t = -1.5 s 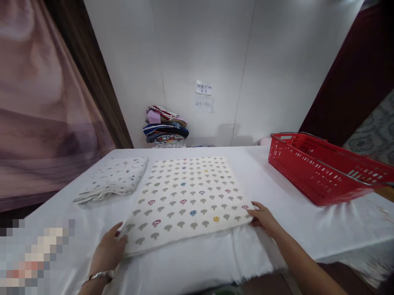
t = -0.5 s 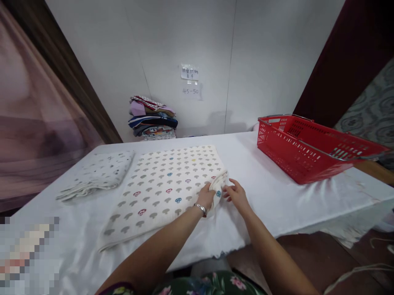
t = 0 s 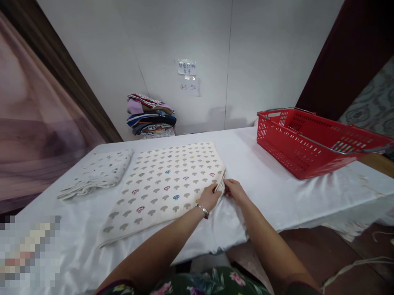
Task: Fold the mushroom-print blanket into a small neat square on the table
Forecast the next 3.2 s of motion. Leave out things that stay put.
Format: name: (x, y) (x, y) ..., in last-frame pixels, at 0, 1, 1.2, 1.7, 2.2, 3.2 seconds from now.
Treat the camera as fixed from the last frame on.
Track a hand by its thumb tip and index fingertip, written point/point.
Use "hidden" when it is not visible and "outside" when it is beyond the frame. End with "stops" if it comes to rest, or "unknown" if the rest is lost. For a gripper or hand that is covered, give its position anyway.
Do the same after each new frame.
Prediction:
white mushroom-print blanket: (167, 182) (167, 182) (167, 182) (167, 182) (166, 183) (183, 179)
left hand: (219, 191)/(222, 188) (221, 190)/(221, 195) (222, 192)/(222, 196) (219, 189)/(221, 193) (220, 192)/(220, 193) (142, 199)/(136, 193)
right hand: (223, 180)/(223, 184) (230, 180)/(230, 185) (229, 180)/(228, 185) (227, 181)/(226, 185) (228, 183)/(227, 184) (229, 185)/(232, 178)

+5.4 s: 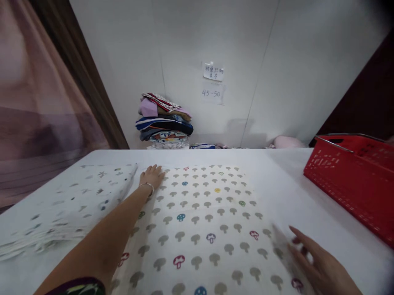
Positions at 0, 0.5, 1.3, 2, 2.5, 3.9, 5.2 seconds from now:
white mushroom-print blanket: (203, 229) (202, 220) stops
left hand: (163, 172)/(160, 167) (162, 170)/(161, 166) (160, 170)/(160, 170) (158, 172)/(159, 169) (159, 171)/(157, 170) (157, 170)/(153, 168) (185, 168)/(185, 169)

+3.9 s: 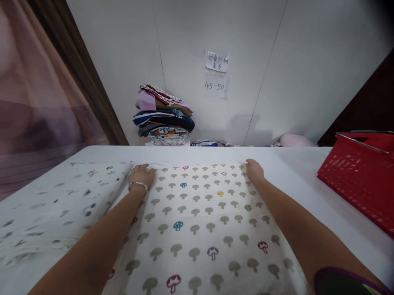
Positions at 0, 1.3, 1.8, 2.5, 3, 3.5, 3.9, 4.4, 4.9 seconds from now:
white mushroom-print blanket: (203, 227) (202, 228) (201, 226) (200, 225) (200, 225) (201, 223) (195, 241) (194, 263) (196, 272)
left hand: (153, 169)/(149, 166) (184, 167)/(185, 168) (190, 175)/(187, 166) (190, 175)/(186, 166) (194, 179)/(189, 168) (193, 176)/(189, 166) (183, 244)/(182, 217) outside/(209, 275) outside
right hand: (249, 165)/(246, 161) (215, 165)/(214, 166) (204, 174)/(205, 166) (245, 166)/(246, 165) (250, 165)/(250, 165) (233, 184)/(236, 175) (259, 237)/(257, 214) (358, 291)/(334, 266) outside

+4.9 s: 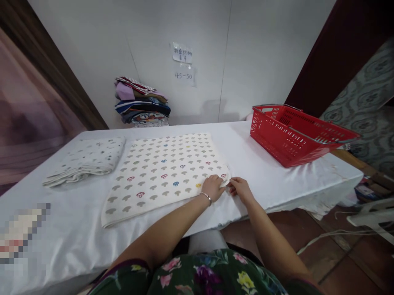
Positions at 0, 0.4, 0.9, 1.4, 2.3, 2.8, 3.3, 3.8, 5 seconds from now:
left hand: (225, 188)/(223, 184) (220, 178)/(221, 181) (222, 181)/(222, 182) (222, 182)/(225, 179) (222, 178)/(221, 181) (221, 179)/(221, 175) (224, 181)/(225, 175) (221, 177)/(222, 172) (224, 179)/(226, 177)
right hand: (230, 181)/(230, 181) (229, 179)/(230, 180) (226, 179)/(228, 182) (230, 180)/(231, 183) (228, 177)/(230, 181) (231, 177)/(230, 179) (230, 174)/(231, 177) stops

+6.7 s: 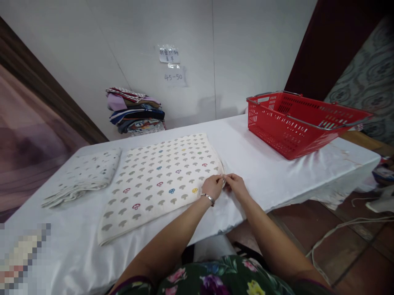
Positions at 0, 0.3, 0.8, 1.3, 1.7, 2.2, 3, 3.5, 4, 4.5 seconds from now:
white mushroom-print blanket: (164, 176) (164, 177) (164, 177) (165, 177) (166, 177) (166, 178) (172, 173) (178, 173) (170, 174) (168, 174)
left hand: (222, 178)/(224, 180) (220, 177)/(222, 179) (224, 183)/(224, 181) (214, 191)/(218, 184) (202, 197)/(209, 191) (205, 195)/(206, 192) (169, 194)/(168, 183) (115, 198)/(118, 194) (104, 249)/(104, 240) (103, 248)/(106, 240)
right hand: (224, 175)/(224, 180) (224, 176)/(224, 179) (226, 175)/(226, 179) (226, 176)/(226, 179) (229, 179)/(227, 173) (228, 180)/(226, 178) (229, 182)/(228, 180) stops

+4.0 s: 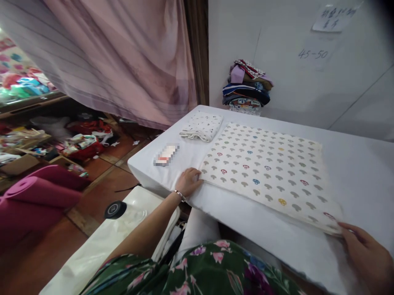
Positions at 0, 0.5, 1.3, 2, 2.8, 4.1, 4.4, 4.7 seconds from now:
left hand: (201, 181)/(202, 175) (201, 179)/(203, 176) (198, 179)/(199, 177) (208, 184)/(214, 179) (224, 181)/(228, 180) (246, 195)/(247, 194) (247, 193)/(246, 193) (247, 198)/(246, 198)
right hand: (342, 231)/(339, 226) (343, 229)/(341, 225) (339, 228)/(338, 226) (339, 225)/(337, 223) (338, 224)/(335, 222) (261, 192)/(256, 188) (261, 191)/(257, 187) (262, 193)/(257, 191)

